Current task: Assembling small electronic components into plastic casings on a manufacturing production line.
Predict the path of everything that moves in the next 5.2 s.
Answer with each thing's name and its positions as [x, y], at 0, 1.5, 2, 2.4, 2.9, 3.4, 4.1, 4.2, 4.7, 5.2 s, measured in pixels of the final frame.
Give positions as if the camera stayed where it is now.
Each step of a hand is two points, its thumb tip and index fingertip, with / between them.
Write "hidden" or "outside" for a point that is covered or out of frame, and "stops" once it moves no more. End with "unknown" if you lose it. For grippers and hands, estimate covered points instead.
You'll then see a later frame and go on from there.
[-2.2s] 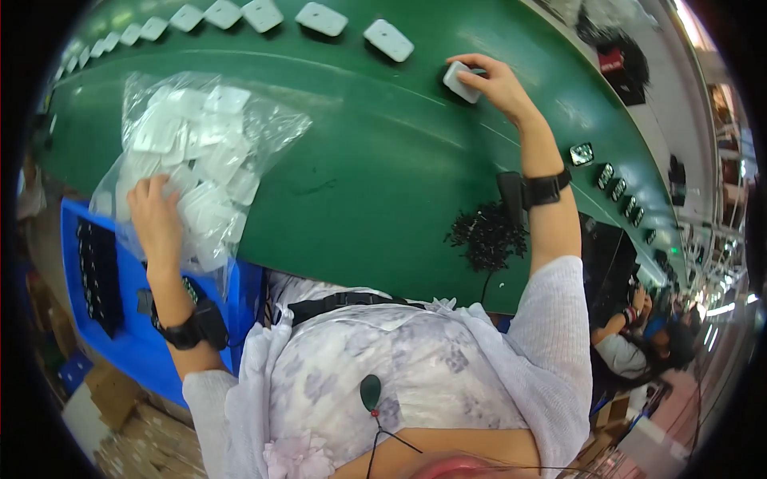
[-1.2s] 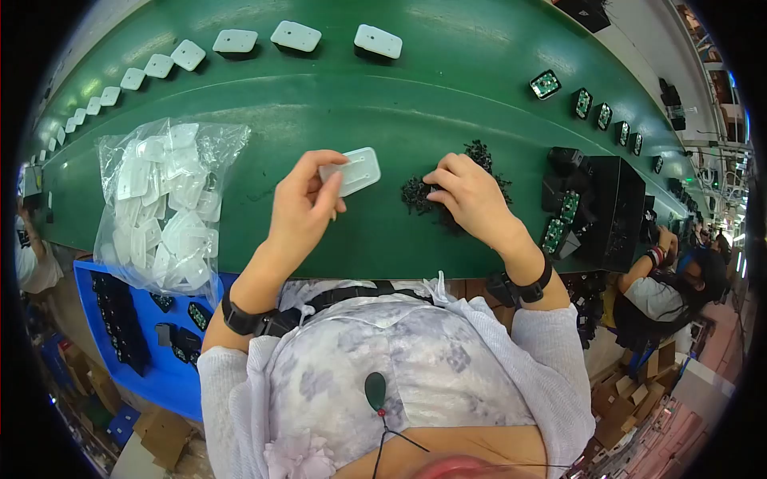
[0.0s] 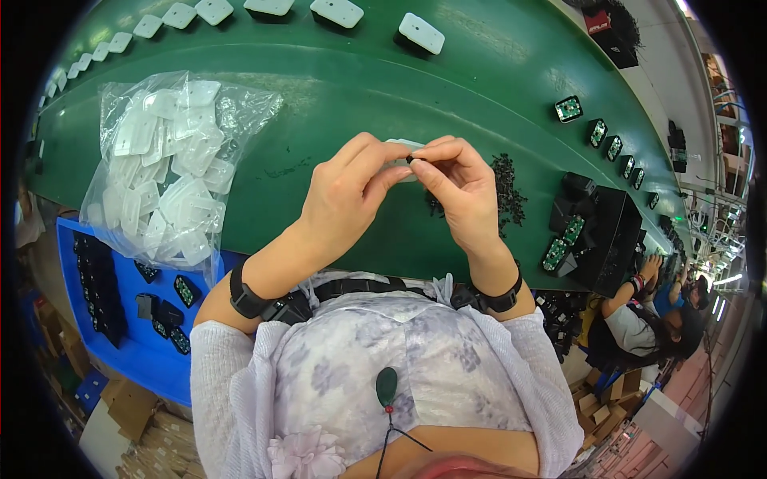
white plastic cover: [401, 151] [403, 158] [416, 169] [378, 147] [346, 136] [384, 134] [392, 139] [393, 140] [400, 145] [479, 72]
black casing with circuit board: [568, 109] [568, 109] [568, 109] [568, 109] [523, 84] [419, 120] [385, 135] [397, 133] [395, 135] [487, 60]
small black pin: [410, 158] hidden [408, 174] [365, 143] [377, 139] [390, 135] hidden hidden hidden hidden
left hand: [399, 169]/[403, 153] [386, 169]/[386, 164] [393, 176]/[392, 174] [345, 129]/[354, 120] [344, 131]/[343, 98] [354, 146]/[375, 108] [351, 153]/[376, 118] [361, 140]/[378, 105] [383, 154]/[386, 145] [198, 159]/[192, 150]
right hand: [420, 166]/[422, 151] [396, 166]/[403, 161] [407, 179]/[422, 169] [435, 137]/[452, 122] [530, 73]/[531, 75] [430, 140]/[430, 105] [398, 147]/[388, 116] [401, 132]/[392, 102] [405, 141]/[402, 101] [484, 66]/[489, 43]

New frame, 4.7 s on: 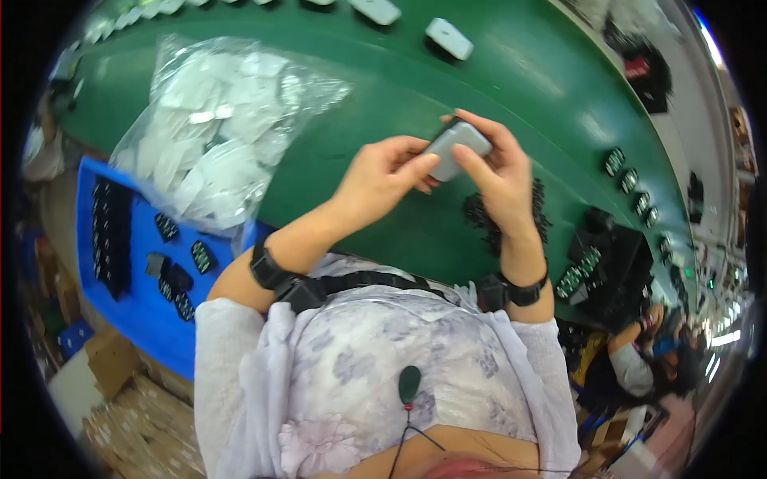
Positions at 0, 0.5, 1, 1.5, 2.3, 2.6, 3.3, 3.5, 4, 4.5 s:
white plastic cover: [458, 151] [529, 100] [532, 82] [517, 69] stops
black casing with circuit board: [453, 141] [537, 91] [523, 84] [511, 75] stops
white plastic cover: hidden hidden hidden [198, 113] [456, 173] [450, 154] [458, 157] [456, 165] [476, 172] [416, 139]
black casing with circuit board: [614, 162] [614, 162] [614, 162] [614, 162] [614, 162] [614, 162] [614, 162] [614, 162] [614, 162] [594, 142]
small black pin: hidden hidden hidden hidden [454, 169] [448, 166] [443, 164] [444, 168] [460, 169] [413, 134]
left hand: [436, 158]/[438, 152] [255, 126]/[250, 116] [272, 118]/[272, 95] [220, 110]/[210, 105] [440, 171]/[452, 150] [433, 169]/[434, 145] [440, 172]/[440, 166] [440, 172]/[440, 168] [446, 165]/[454, 164] [413, 118]/[412, 103]
right hand: [459, 149]/[460, 114] [533, 96]/[540, 75] [523, 78]/[520, 67] [487, 184]/[492, 174] [466, 175]/[469, 168] [458, 173]/[464, 170] [446, 170]/[458, 165] [465, 171]/[487, 152] [471, 174]/[481, 168] [587, 131]/[598, 129]

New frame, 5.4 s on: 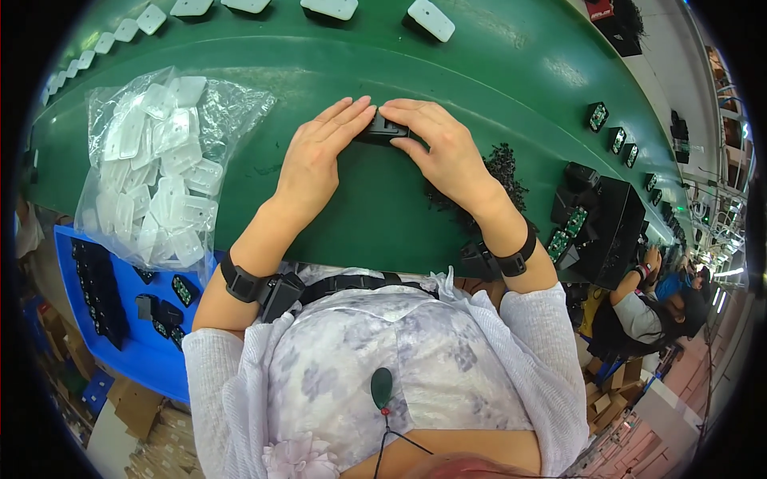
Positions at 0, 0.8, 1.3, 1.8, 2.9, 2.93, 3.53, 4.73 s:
white plastic cover: hidden [391, 124] [479, 76] [494, 56] [474, 47] stops
black casing with circuit board: [382, 127] [381, 110] [489, 65] [488, 62] [465, 52] stops
white plastic cover: hidden hidden hidden hidden [172, 159] [218, 144] [363, 170] [390, 160]
left hand: [337, 138]/[370, 108] [379, 135]/[373, 124] [250, 141]/[243, 124] [171, 145]/[169, 114] [158, 177]/[144, 159] [219, 166]/[205, 144] [362, 175]/[366, 150] [372, 169]/[380, 153]
right hand: [399, 140]/[388, 110] [405, 127]/[404, 87] [490, 70]/[498, 46] [494, 51]/[489, 39] [482, 151]/[485, 149] [485, 147]/[489, 146] [408, 157]/[406, 131] [397, 170]/[404, 170]

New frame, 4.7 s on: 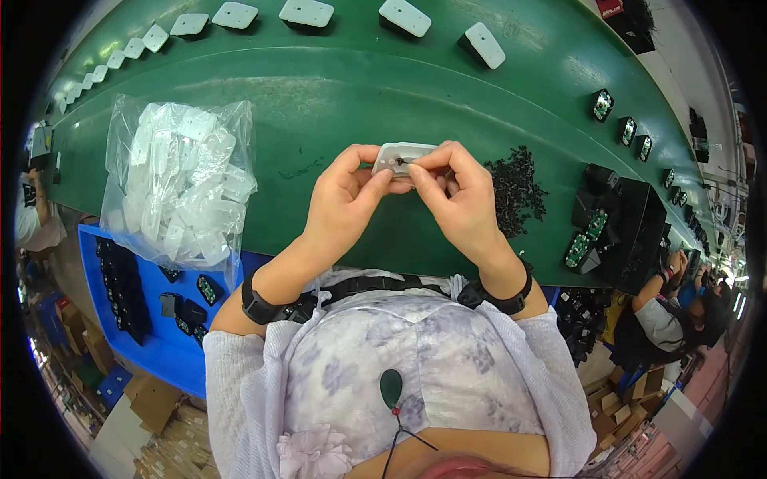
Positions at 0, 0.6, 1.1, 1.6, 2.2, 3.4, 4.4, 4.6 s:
white plastic cover: [405, 160] [407, 168] [393, 155] [362, 128] [386, 128] [409, 119] [520, 70] [510, 62]
black casing with circuit board: [602, 105] [602, 105] [602, 105] [586, 129] [536, 106] [409, 104] [516, 67] [506, 65]
small black pin: [400, 162] [403, 170] [387, 148] [364, 123] [390, 128] hidden hidden hidden
left hand: [388, 170]/[395, 155] [394, 171]/[392, 169] [370, 125]/[381, 118] [366, 125]/[360, 94] [365, 144]/[382, 108] [394, 130]/[391, 107] [156, 189]/[151, 174] [160, 165]/[146, 151]
right hand: [413, 171]/[419, 171] [419, 171]/[433, 155] [484, 158]/[501, 127] [567, 122]/[572, 115] [534, 121]/[533, 94] [421, 111]/[413, 84] [520, 62]/[515, 44] [512, 56]/[503, 36]

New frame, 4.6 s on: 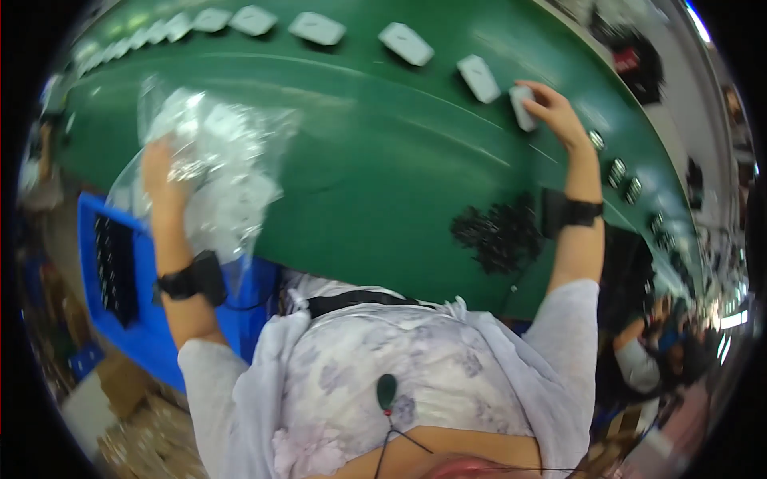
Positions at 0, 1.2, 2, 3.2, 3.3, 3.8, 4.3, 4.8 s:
white plastic cover: hidden [427, 194] [437, 197] [444, 195] [434, 187] [392, 162] [420, 161] hidden
black casing with circuit board: [594, 140] [594, 140] [594, 140] [594, 140] [594, 140] [564, 129] [481, 157] [420, 163]
small black pin: hidden [507, 197] [439, 198] [435, 193] [428, 183] [395, 155] [426, 162] hidden
left hand: [181, 149]/[170, 132] [428, 194]/[435, 181] [426, 199]/[437, 191] [422, 191]/[434, 180] [408, 171]/[418, 161] [393, 154]/[394, 126] [389, 168]/[409, 134] [375, 173]/[407, 150]
right hand: [525, 101]/[520, 82] [513, 189]/[511, 184] [446, 206]/[450, 201] [442, 203]/[455, 197] [463, 187]/[473, 176] [563, 127]/[576, 116] [488, 173]/[495, 144] [430, 179]/[425, 152]

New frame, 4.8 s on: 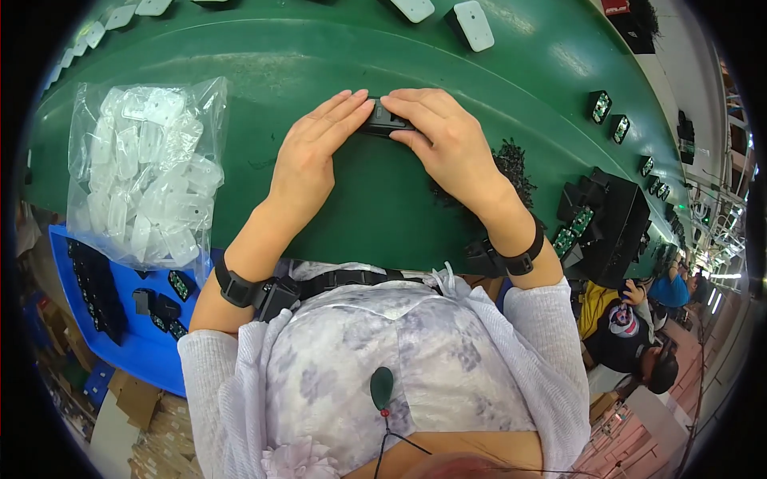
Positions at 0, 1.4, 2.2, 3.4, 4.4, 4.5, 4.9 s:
white plastic cover: hidden [395, 136] [534, 53] hidden hidden hidden hidden
black casing with circuit board: [385, 117] [387, 134] [531, 51] hidden hidden hidden hidden
small black pin: hidden hidden hidden [498, 139] [404, 150] [403, 149] [400, 168]
left hand: [332, 135]/[368, 103] [379, 141]/[376, 137] [122, 211]/[111, 206] [404, 158]/[415, 140] [401, 155]/[398, 153] [397, 156]/[394, 153] [395, 169]/[399, 163]
right hand: [399, 134]/[390, 102] [412, 132]/[402, 91] [538, 45]/[532, 27] [504, 139]/[508, 136] [407, 162]/[419, 160] [410, 164]/[428, 157] [412, 177]/[430, 165]

